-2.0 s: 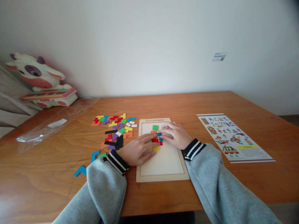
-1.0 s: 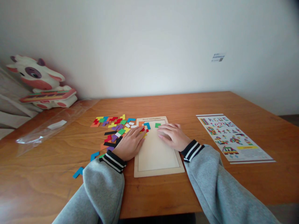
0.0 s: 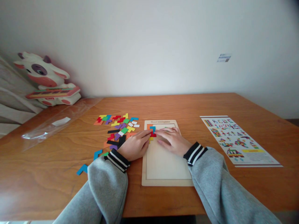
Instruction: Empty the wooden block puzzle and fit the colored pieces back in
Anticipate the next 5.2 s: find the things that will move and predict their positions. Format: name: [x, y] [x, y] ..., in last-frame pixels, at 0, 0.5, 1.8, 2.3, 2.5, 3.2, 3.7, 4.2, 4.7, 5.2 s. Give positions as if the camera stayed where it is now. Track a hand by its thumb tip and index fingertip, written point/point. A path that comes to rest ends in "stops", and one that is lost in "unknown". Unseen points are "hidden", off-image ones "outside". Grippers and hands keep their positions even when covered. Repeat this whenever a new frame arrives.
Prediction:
green square piece: [164, 127] [167, 129] [165, 134] [165, 135] [165, 135] [163, 135] [164, 135] [164, 136] [166, 138] [169, 140]
purple corner piece: hidden hidden hidden hidden [126, 129] [139, 129] [165, 151] [163, 145] [162, 140] [162, 141]
left hand: [149, 141]/[154, 137] [146, 139]/[151, 135] [133, 129]/[130, 122] [134, 129]/[134, 126] [132, 128]/[132, 124] [145, 129]/[147, 126] [155, 145]/[157, 134] [158, 154]/[161, 150] [157, 152]/[161, 149] [155, 146]/[159, 146]
right hand: [158, 141]/[154, 134] [168, 130]/[166, 128] [166, 136]/[164, 134] [166, 137]/[163, 134] [166, 137]/[163, 134] [165, 137]/[162, 134] [163, 140]/[162, 133] [162, 141]/[161, 135] [165, 135]/[165, 136] [162, 142]/[161, 141]

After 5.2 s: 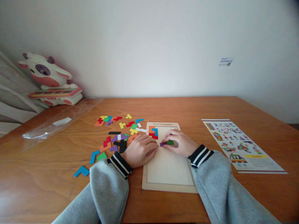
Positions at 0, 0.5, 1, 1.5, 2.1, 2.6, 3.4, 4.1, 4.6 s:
green square piece: [171, 142] [171, 144] [171, 144] [171, 144] [161, 153] [156, 150] [149, 145] [158, 150] [158, 150]
purple corner piece: [163, 144] [157, 142] [154, 144] [156, 141] [152, 145] [162, 144] stops
left hand: [156, 149]/[160, 148] [151, 142]/[155, 140] [148, 142]/[155, 140] [149, 149]/[162, 145] [147, 146]/[157, 146] [150, 159]/[166, 156] [145, 153]/[153, 151] [144, 139]/[146, 141] [146, 141]/[148, 142]
right hand: [163, 145]/[162, 144] [160, 145]/[159, 144] [159, 147]/[156, 145] [170, 137]/[168, 137] [158, 152]/[167, 142] [167, 137]/[172, 138] [171, 136]/[172, 136] [172, 147]/[173, 141] [170, 145]/[171, 140]

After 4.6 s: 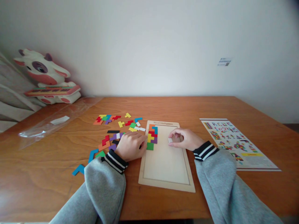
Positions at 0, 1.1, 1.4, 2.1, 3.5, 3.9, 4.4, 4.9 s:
wooden puzzle board: [165, 153] [171, 156] [171, 156] [174, 155] stops
small white rectangular piece: [171, 141] [157, 144] [152, 140] [144, 134] stops
orange U-shaped piece: hidden hidden [130, 136] [132, 137] [136, 144] [139, 143] [140, 146] [144, 148]
left hand: [145, 141]/[147, 142] [155, 148]/[158, 147] [143, 134]/[144, 135] [137, 142]/[137, 132] [139, 149]/[138, 142] [138, 143]/[140, 141] [139, 145]/[141, 141] [140, 146]/[143, 138]
right hand: [169, 145]/[170, 139] [159, 150]/[160, 144] [172, 130]/[170, 126] [183, 131]/[176, 124] stops

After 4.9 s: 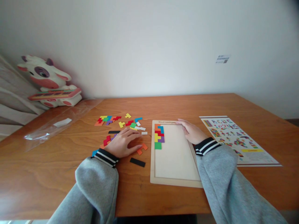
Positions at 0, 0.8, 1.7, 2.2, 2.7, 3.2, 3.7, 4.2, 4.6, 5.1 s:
black bar piece: [138, 162] [138, 161] [139, 162] [140, 161] [143, 157] [150, 143] [157, 132] [167, 124] [163, 125] [163, 126]
left hand: [141, 145]/[143, 137] [145, 167]/[144, 160] [135, 166]/[143, 162] [137, 165]/[144, 160] [140, 158]/[144, 157] [148, 145]/[147, 144] [151, 141]/[151, 136] [150, 144]/[151, 143] stops
right hand: [183, 128]/[175, 123] [184, 128]/[175, 124] [173, 133]/[166, 134] [173, 133]/[164, 133] [169, 130]/[164, 130] [164, 138]/[159, 135] [163, 136]/[163, 136] [175, 126]/[172, 127] [170, 131]/[163, 129] [170, 131]/[164, 128]

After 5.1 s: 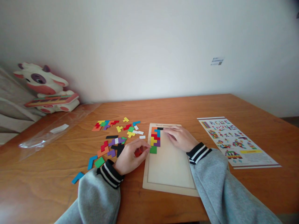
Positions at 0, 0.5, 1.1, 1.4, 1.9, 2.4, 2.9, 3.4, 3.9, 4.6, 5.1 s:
yellow T-shaped piece: [131, 134] [131, 134] [131, 134] [131, 134] [134, 136] [133, 141] [134, 140] [138, 142] [140, 143] [152, 150] [166, 131]
left hand: [148, 149]/[150, 149] [147, 152]/[151, 152] [139, 143]/[141, 139] [134, 138]/[133, 132] [134, 139]/[134, 135] [137, 141]/[135, 139] [137, 142]/[138, 134] [140, 143]/[141, 137] [141, 144]/[143, 137] [153, 161]/[156, 155] [143, 145]/[146, 139]
right hand: [168, 134]/[162, 131] [172, 129]/[169, 128] [179, 128]/[179, 124] [179, 128]/[179, 124] [178, 128]/[178, 125] [178, 129]/[178, 126] [177, 129]/[177, 125] [177, 129]/[177, 125] [177, 129]/[177, 126] [152, 160]/[151, 157] [166, 134]/[168, 136]

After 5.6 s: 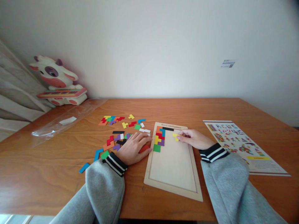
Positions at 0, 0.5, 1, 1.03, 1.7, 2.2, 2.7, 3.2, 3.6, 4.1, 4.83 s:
wooden puzzle board: [172, 157] [176, 160] [176, 166] stops
yellow T-shaped piece: [176, 137] [181, 127] [182, 122] [181, 123] [169, 139] [170, 140] [167, 139] stops
purple corner piece: [130, 136] [130, 136] [130, 136] [130, 136] [130, 136] [130, 136] [130, 136] [130, 136] [130, 136] [134, 137] [149, 141]
left hand: [151, 149]/[155, 140] [155, 160]/[157, 143] [155, 170]/[159, 142] [155, 170]/[158, 142] [154, 169]/[158, 143] [154, 169]/[158, 142] [154, 169]/[158, 142] [155, 160]/[159, 143] [134, 134]/[129, 129] [136, 137]/[136, 135] [150, 143]/[151, 138]
right hand: [176, 137]/[177, 140] [179, 126]/[184, 127] [183, 121]/[183, 118] [182, 122]/[182, 119] [169, 138]/[170, 137] [171, 142]/[171, 140] [168, 140]/[168, 139] [169, 138]/[168, 139] [172, 134]/[170, 134] [173, 131]/[171, 132] [166, 138]/[163, 134]

